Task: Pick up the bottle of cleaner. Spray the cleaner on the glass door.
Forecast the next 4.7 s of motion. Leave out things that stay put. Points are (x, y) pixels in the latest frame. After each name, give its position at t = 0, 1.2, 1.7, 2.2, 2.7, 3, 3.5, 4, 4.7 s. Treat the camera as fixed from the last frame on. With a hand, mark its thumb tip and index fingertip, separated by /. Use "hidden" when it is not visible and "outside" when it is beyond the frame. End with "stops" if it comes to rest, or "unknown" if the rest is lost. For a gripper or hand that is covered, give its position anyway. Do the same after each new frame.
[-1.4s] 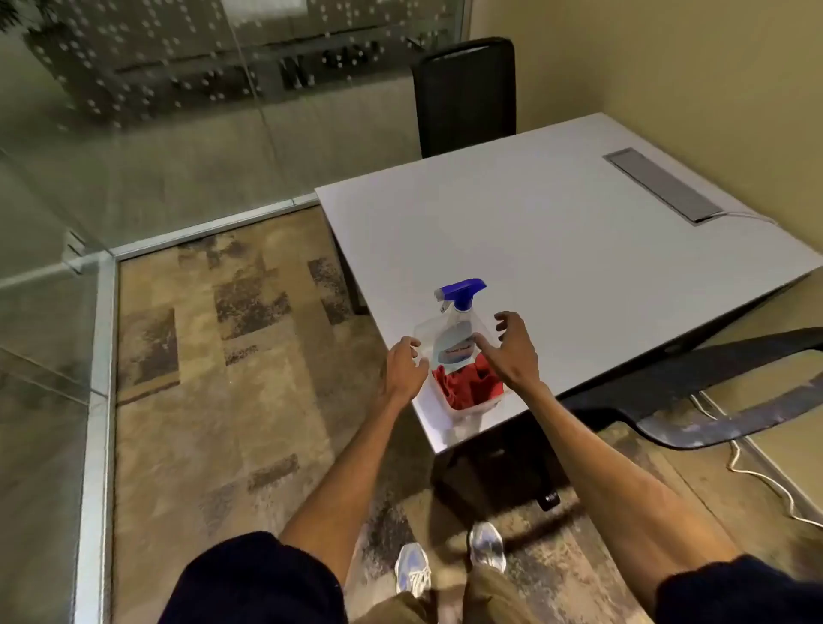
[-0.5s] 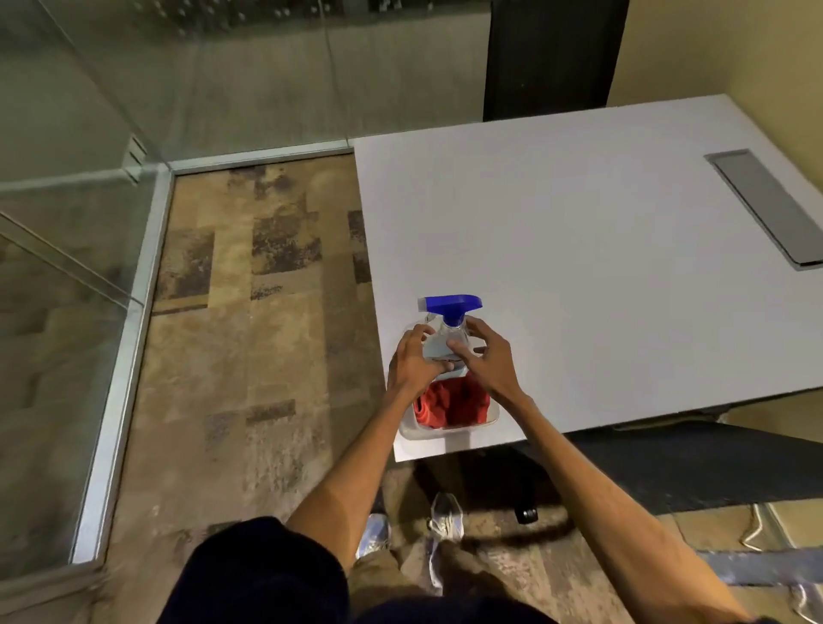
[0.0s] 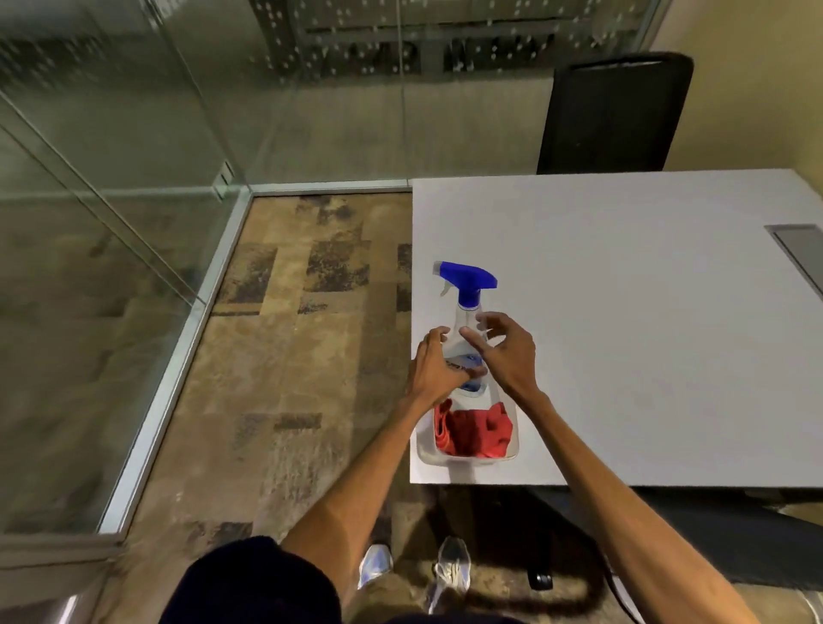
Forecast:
clear spray bottle with blue nozzle: (465, 335) (20, 473) outside hidden hidden hidden hidden hidden hidden
left hand: (479, 361)/(454, 337) (78, 516)/(25, 464) outside unknown
right hand: (465, 327)/(478, 320) outside outside unknown

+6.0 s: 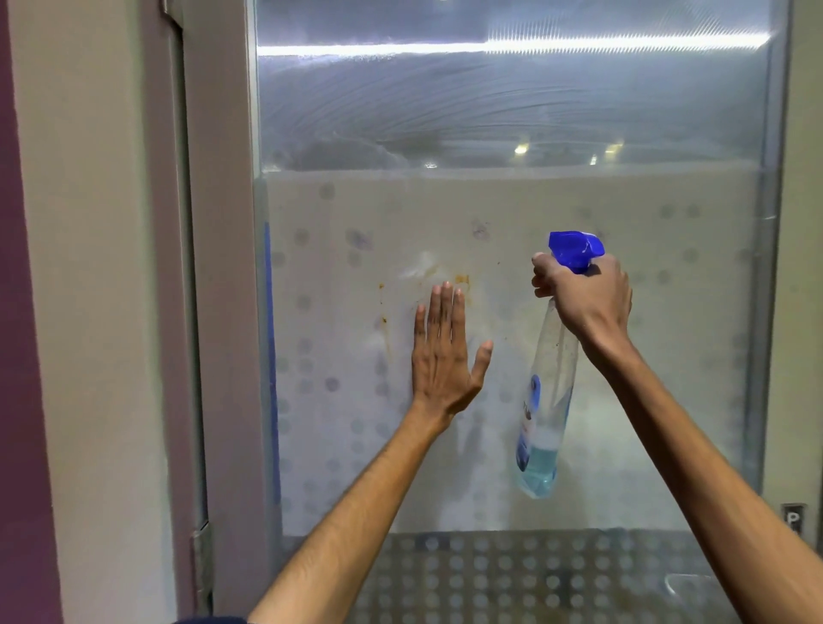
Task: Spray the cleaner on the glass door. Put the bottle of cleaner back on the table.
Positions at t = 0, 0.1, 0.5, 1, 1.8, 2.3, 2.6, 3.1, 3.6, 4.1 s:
clear spray bottle with blue nozzle: (553, 367) (567, 359) (599, 342) (652, 366) (735, 351) (771, 452) outside outside hidden hidden
left hand: (483, 339)/(452, 292) (483, 340)/(450, 295) (500, 327)/(467, 282) (537, 333)/(501, 287) (568, 325)/(530, 281) (650, 409)/(646, 387) (794, 512)/(773, 515) outside unknown
right hand: (544, 253)/(537, 282) (553, 247)/(547, 275) (606, 245)/(607, 270) (641, 259)/(629, 278) (743, 251)/(732, 276) (722, 333)/(724, 346) (781, 426)/(764, 443) outside unknown

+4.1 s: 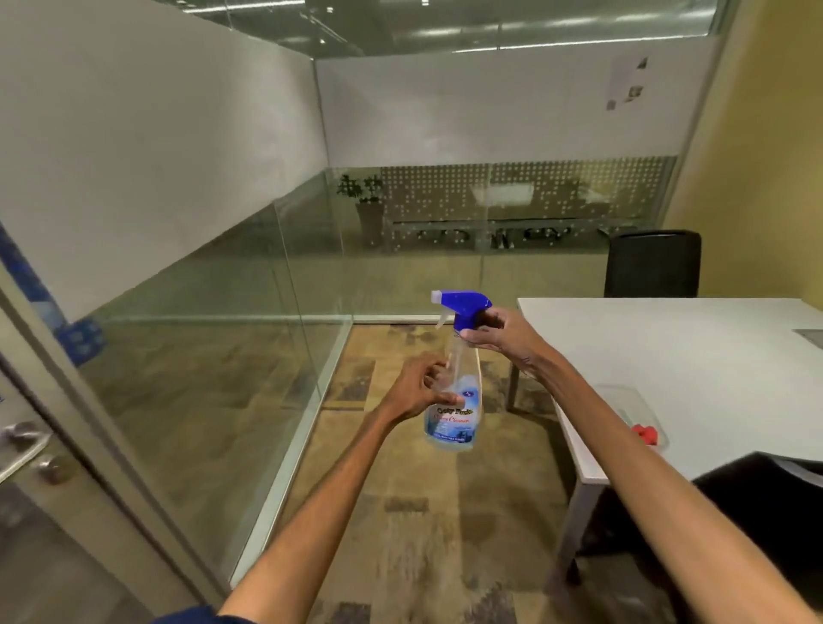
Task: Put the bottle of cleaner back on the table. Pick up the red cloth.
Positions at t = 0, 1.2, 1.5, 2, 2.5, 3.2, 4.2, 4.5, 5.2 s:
clear spray bottle with blue nozzle: (458, 373) (626, 352) (635, 366) (653, 369) (671, 383) (672, 397) stops
red cloth: (644, 435) (644, 435) (644, 435) (644, 435) (644, 435) (644, 435) (629, 433) (627, 435) (633, 393)
left hand: (463, 403)/(449, 373) (636, 350)/(623, 337) (643, 361)/(632, 349) (664, 356)/(651, 351) (691, 368)/(673, 361) (696, 379)/(674, 366) (633, 432)/(615, 422) (620, 441)/(611, 429) (623, 376)/(613, 372)
right hand: (462, 339)/(461, 322) (641, 308)/(643, 299) (653, 323)/(655, 314) (674, 327)/(673, 316) (699, 344)/(695, 333) (700, 359)/(699, 346) (644, 446)/(633, 431) (646, 439)/(634, 431) (642, 388)/(634, 387)

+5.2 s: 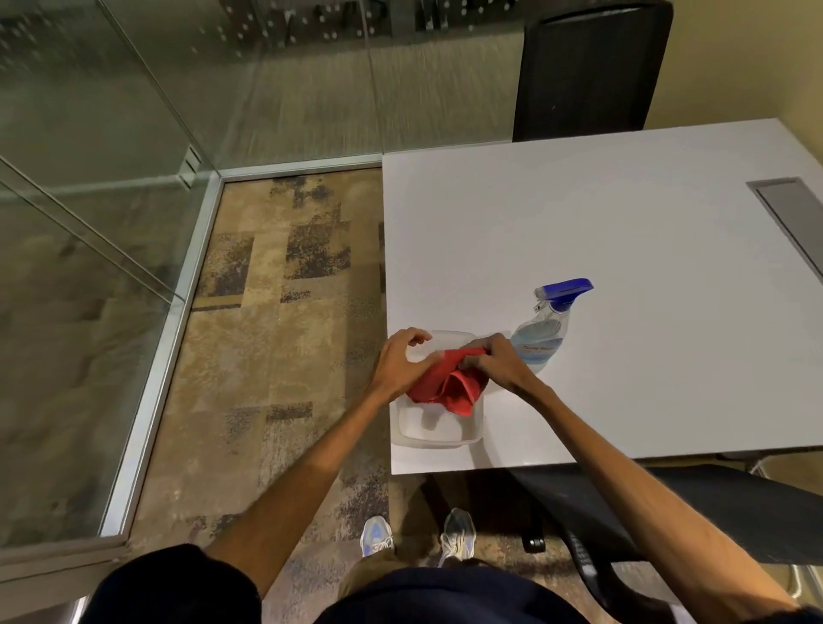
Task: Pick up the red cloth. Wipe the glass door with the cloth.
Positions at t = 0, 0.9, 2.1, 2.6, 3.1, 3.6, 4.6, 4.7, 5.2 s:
red cloth: (449, 381) (435, 353) (278, 411) (146, 538) outside outside hidden hidden hidden
left hand: (439, 354)/(431, 341) (420, 338)/(410, 324) (214, 397)/(214, 383) (180, 582)/(104, 563) outside outside unknown
right hand: (466, 367)/(457, 365) (447, 327)/(445, 318) (287, 402)/(273, 390) (123, 525)/(122, 495) outside outside unknown

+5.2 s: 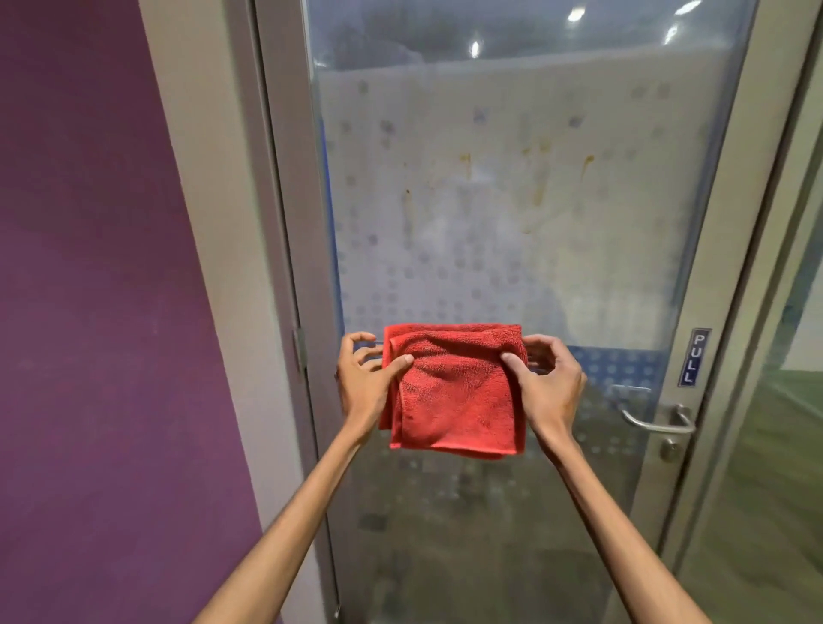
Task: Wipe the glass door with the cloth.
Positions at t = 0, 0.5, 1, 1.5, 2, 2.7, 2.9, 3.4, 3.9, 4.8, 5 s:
red cloth: (454, 389) (420, 275) (406, 193) (408, 193) (400, 146) (378, 223) (378, 270) (407, 147) (406, 230) (411, 195) (400, 158)
left hand: (410, 360)/(375, 342) (385, 252)/(353, 242) (374, 171)/(353, 166) (373, 171)/(355, 160) (315, 181)/(309, 161) (302, 227)/(294, 197) (303, 228)/(294, 204) (307, 229)/(298, 205) (308, 228)/(296, 205) (312, 228)/(299, 205) (314, 224)/(302, 198)
right hand: (505, 354)/(519, 343) (458, 242)/(469, 234) (440, 155)/(447, 151) (392, 177)/(418, 153) (359, 128)/(382, 95) (349, 232)/(345, 194) (353, 283)/(347, 243) (371, 130)/(389, 98) (380, 227)/(383, 198) (385, 187)/(394, 156) (367, 145)/(381, 117)

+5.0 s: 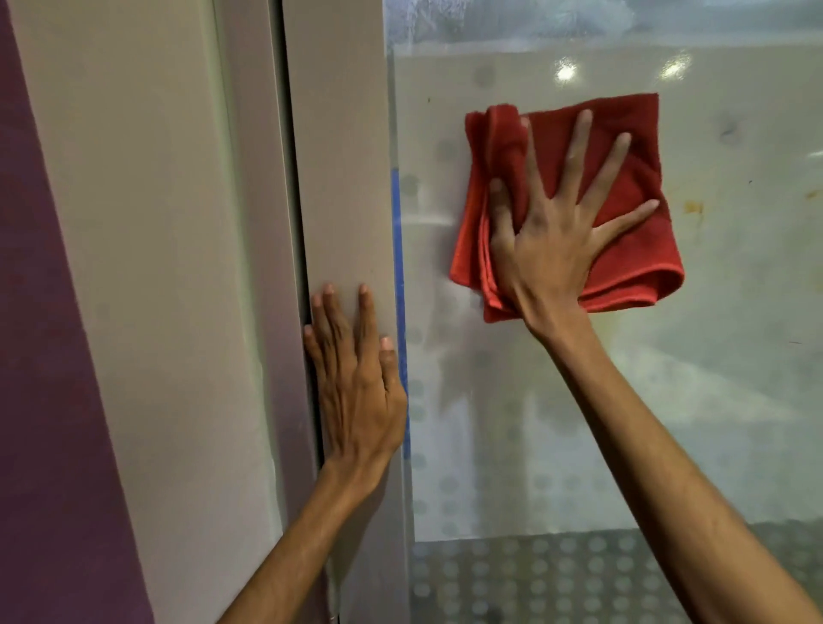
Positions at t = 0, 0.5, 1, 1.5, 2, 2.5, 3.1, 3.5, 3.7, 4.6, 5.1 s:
red cloth: (567, 208) (692, 258) (687, 348) (708, 200) (751, 287) (616, 84) (675, 73) outside outside outside (808, 324)
left hand: (377, 338)/(352, 287) (415, 281)/(384, 226) (528, 276)/(496, 224) (542, 300)/(520, 248) (544, 304)/(523, 249) (486, 262)/(453, 208) (555, 234)/(508, 175) (632, 214)/(603, 150) (645, 239)/(622, 179) (662, 301)/(650, 245) (671, 337)/(666, 286)
right hand: (496, 183)/(524, 130) (634, 224)/(660, 177) (611, 356)/(616, 290) (647, 164)/(670, 109) (682, 274)/(705, 203) (551, 42)/outside (623, 40)/outside (816, 15)/outside (760, 82)/(784, 23) (812, 120)/outside (726, 320)/(771, 256)

